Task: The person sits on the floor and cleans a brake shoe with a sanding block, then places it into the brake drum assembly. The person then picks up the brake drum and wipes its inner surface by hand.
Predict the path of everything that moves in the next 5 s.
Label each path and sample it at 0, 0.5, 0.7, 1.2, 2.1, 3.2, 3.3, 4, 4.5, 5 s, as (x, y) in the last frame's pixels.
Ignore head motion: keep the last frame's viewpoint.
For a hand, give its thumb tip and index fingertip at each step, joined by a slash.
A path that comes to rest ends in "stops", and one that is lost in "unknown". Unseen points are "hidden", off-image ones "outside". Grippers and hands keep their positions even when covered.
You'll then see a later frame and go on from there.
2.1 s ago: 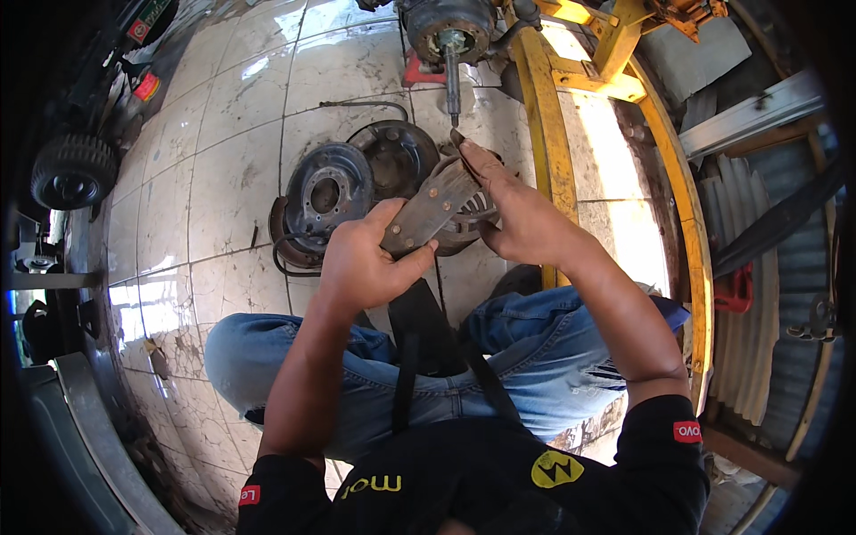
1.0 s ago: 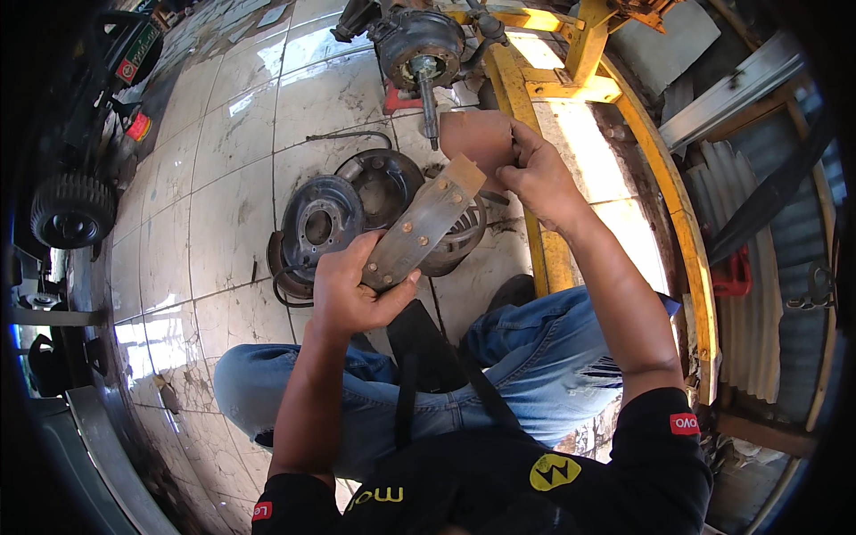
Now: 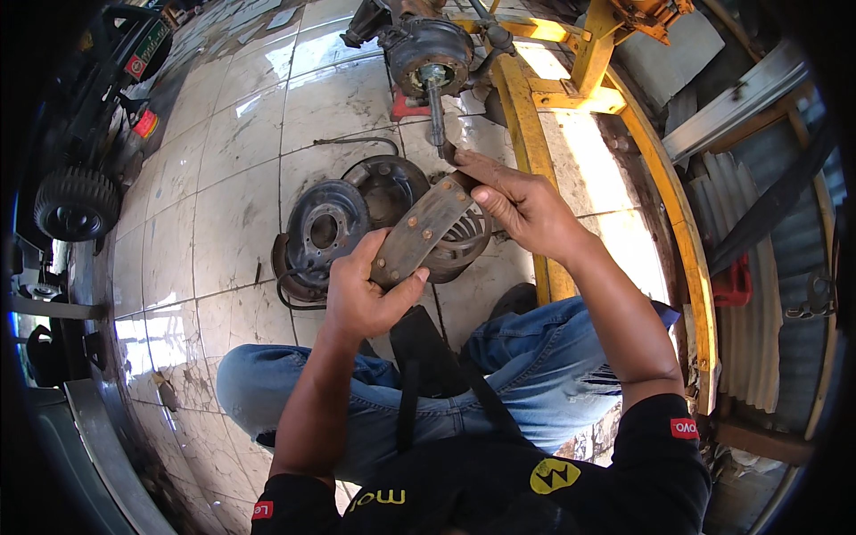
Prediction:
curved rusty brake shoe: (421, 230) (427, 245) (437, 253) (426, 250) (416, 237) (394, 225) (397, 215) (417, 205) (399, 196) (406, 223)
folded brown sandpaper: (452, 155) (453, 186) (455, 187) (452, 190) (447, 187) (440, 148) (439, 131) (446, 136) (438, 146) (429, 149)
left hand: (419, 272)/(402, 235) (425, 279)/(413, 248) (429, 289)/(418, 255) (427, 283)/(406, 246) (423, 276)/(401, 239) (396, 268)/(370, 225) (395, 260)/(370, 213) (402, 237)/(385, 196) (399, 238)/(377, 201) (394, 260)/(373, 219)
right hand: (473, 200)/(460, 163) (483, 238)/(456, 189) (488, 235)/(457, 191) (493, 235)/(452, 183) (484, 235)/(450, 182) (466, 207)/(440, 146) (465, 197)/(441, 131) (469, 196)/(446, 140) (465, 206)/(439, 150) (456, 213)/(427, 149)

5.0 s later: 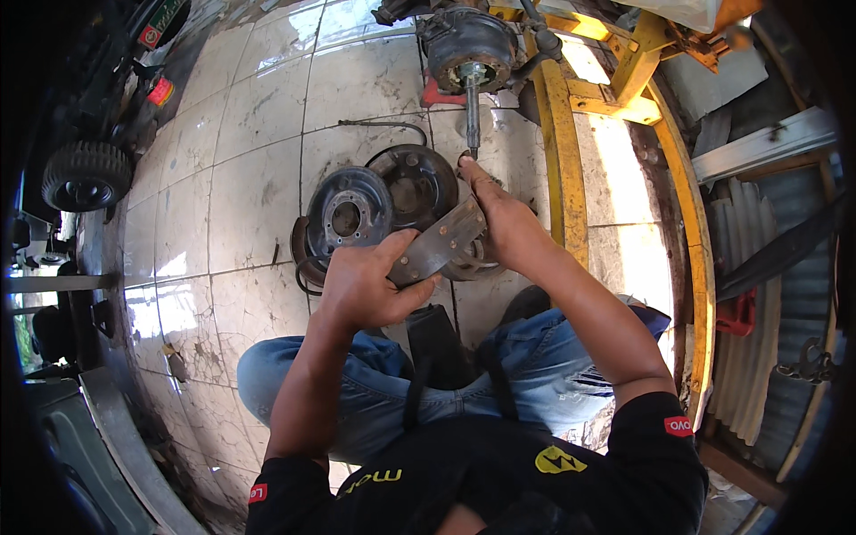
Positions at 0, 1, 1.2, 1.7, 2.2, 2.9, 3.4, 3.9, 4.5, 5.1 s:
curved rusty brake shoe: (439, 242) (439, 239) (425, 223) (433, 232) (426, 222) (429, 222) (429, 230) (420, 232) (424, 232) (431, 234)

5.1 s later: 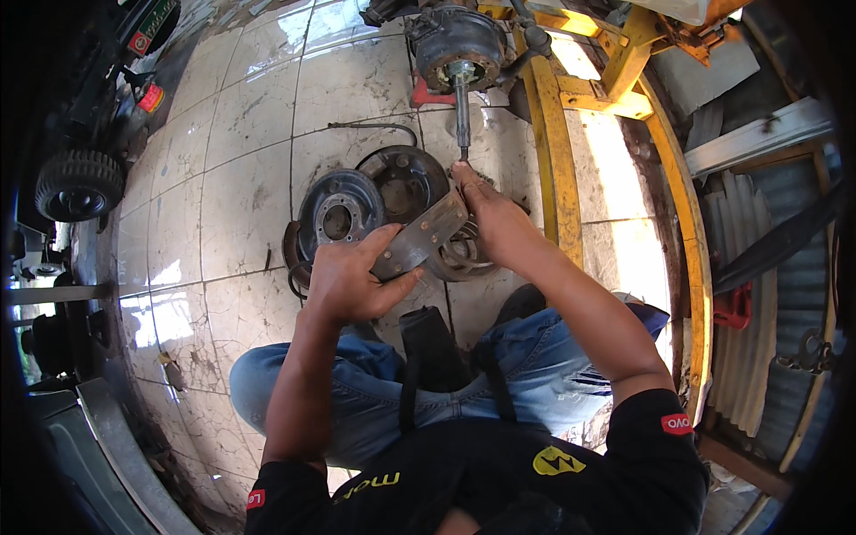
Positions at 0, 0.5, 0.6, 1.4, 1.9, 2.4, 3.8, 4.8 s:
curved rusty brake shoe: (421, 235) (423, 210) (418, 212) (401, 266) (397, 285) (397, 285) (391, 266) (392, 253)
folded brown sandpaper: (460, 169) (469, 159) (467, 164) (447, 149) (438, 162) (436, 162) (467, 153) (469, 155)
left hand: (407, 273)/(390, 229) (410, 258)/(390, 212) (405, 255)/(389, 214) (411, 257)/(415, 241) (406, 258)/(412, 248) (404, 259)/(413, 249) (400, 251)/(410, 231) (402, 254)/(405, 232)
right hand: (482, 221)/(460, 164) (484, 212)/(454, 163) (484, 214)/(449, 166) (475, 207)/(442, 158) (461, 214)/(432, 171) (456, 217)/(427, 175) (492, 200)/(479, 133) (494, 191)/(473, 118)

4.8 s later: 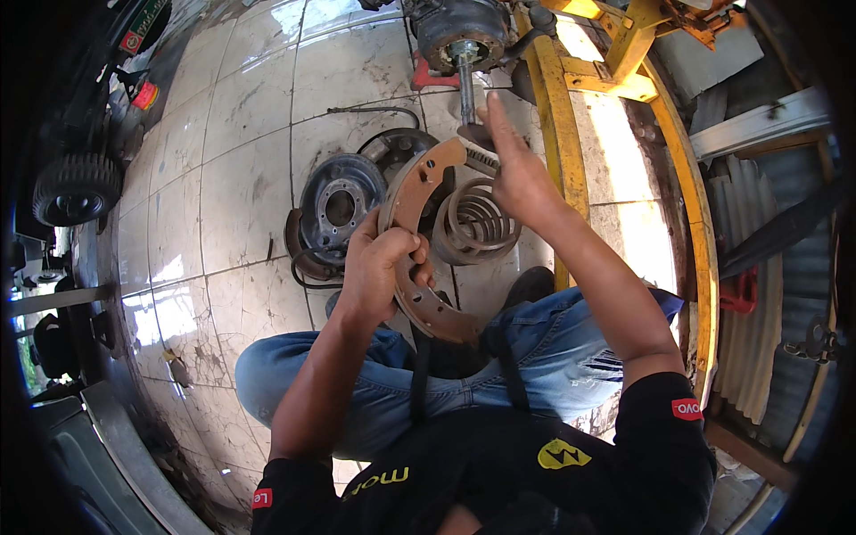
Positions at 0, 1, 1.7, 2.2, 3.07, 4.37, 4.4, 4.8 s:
curved rusty brake shoe: (400, 237) (460, 207) (430, 206) (398, 226) (380, 234) (414, 227) (415, 227) (423, 199)
folded brown sandpaper: (477, 135) (467, 137) (472, 132) (465, 139) (465, 135) (474, 153) (471, 154) (480, 156)
left hand: (411, 237)/(413, 215) (455, 248)/(437, 204) (416, 230)/(420, 183) (283, 170)/(324, 169) (292, 180)/(320, 178) (395, 187)/(396, 190) (397, 186)/(397, 191) (436, 187)/(426, 181)
right hand: (503, 172)/(482, 97) (500, 174)/(488, 118) (501, 150)/(508, 101) (505, 160)/(504, 111) (488, 172)/(478, 146) (492, 193)/(465, 163) (490, 196)/(462, 167) (480, 203)/(450, 171)

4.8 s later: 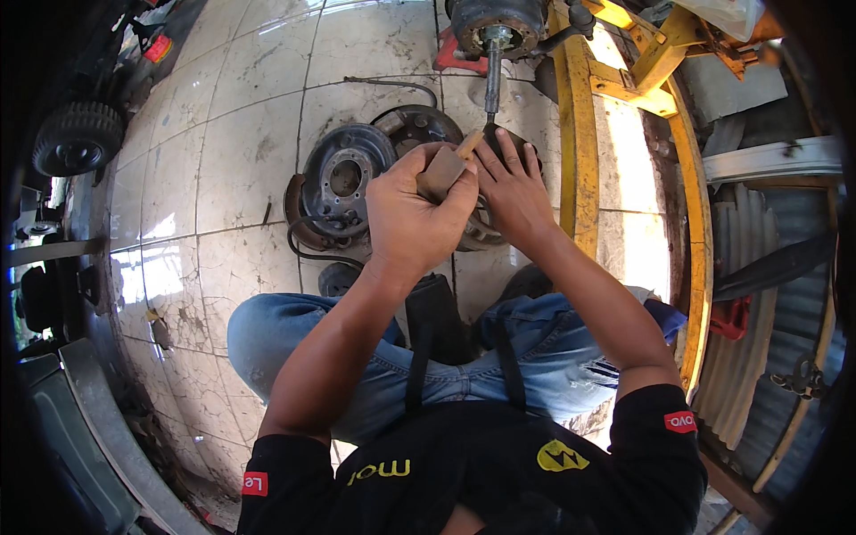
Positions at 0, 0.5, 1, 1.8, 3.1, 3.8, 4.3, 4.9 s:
curved rusty brake shoe: (447, 174) (426, 157) (456, 178) (469, 177) (485, 175) (490, 168) (499, 184) (497, 190)
folded brown sandpaper: (502, 142) (496, 144) (523, 146) (533, 144) (534, 155) (529, 155) (542, 143) (532, 148)
left hand: (463, 162)/(452, 156) (448, 151)/(436, 153) (466, 156)/(457, 154) (476, 159)/(468, 155) (489, 157)/(484, 156) (504, 166)/(495, 160) (507, 183)/(497, 172) (511, 186)/(501, 174)
right hand: (496, 189)/(470, 152) (495, 194)/(467, 150) (520, 192)/(497, 147) (533, 184)/(510, 146) (541, 187)/(517, 151) (537, 189)/(514, 150) (541, 180)/(527, 138) (535, 186)/(516, 147)

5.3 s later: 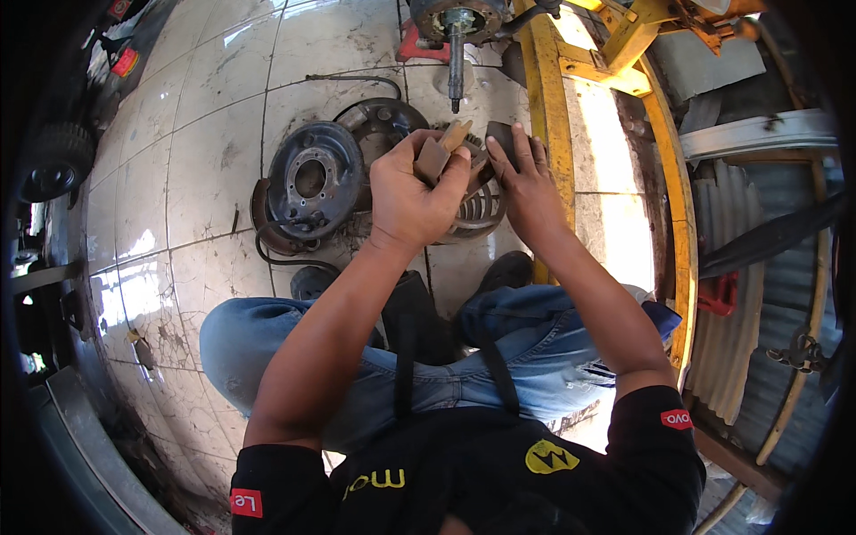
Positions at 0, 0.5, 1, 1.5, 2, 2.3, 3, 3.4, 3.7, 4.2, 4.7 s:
curved rusty brake shoe: (449, 160) (453, 165) (462, 170) (464, 169) (470, 162) (457, 159) (452, 161) (461, 163) (450, 180) (451, 192) (449, 195)
folded brown sandpaper: (503, 140) (496, 130) (496, 126) (501, 123) (536, 125) (503, 128) (491, 134) (501, 130) (494, 123) (495, 138) (493, 133)
left hand: (458, 153)/(453, 150) (467, 161)/(456, 153) (480, 164)/(466, 154) (480, 163)/(470, 155) (470, 151)/(460, 148) (467, 145)/(455, 145) (461, 144)/(450, 141) (464, 144)/(451, 139) (445, 142)/(438, 142) (434, 172)/(428, 164) (425, 157)/(428, 163)
right hand: (509, 179)/(486, 138) (507, 169)/(482, 131) (510, 158)/(490, 119) (510, 157)/(492, 119) (534, 157)/(516, 111) (517, 161)/(493, 123) (517, 165)/(483, 131) (518, 160)/(489, 126) (516, 170)/(495, 120) (510, 182)/(494, 129) (488, 159)/(489, 131)

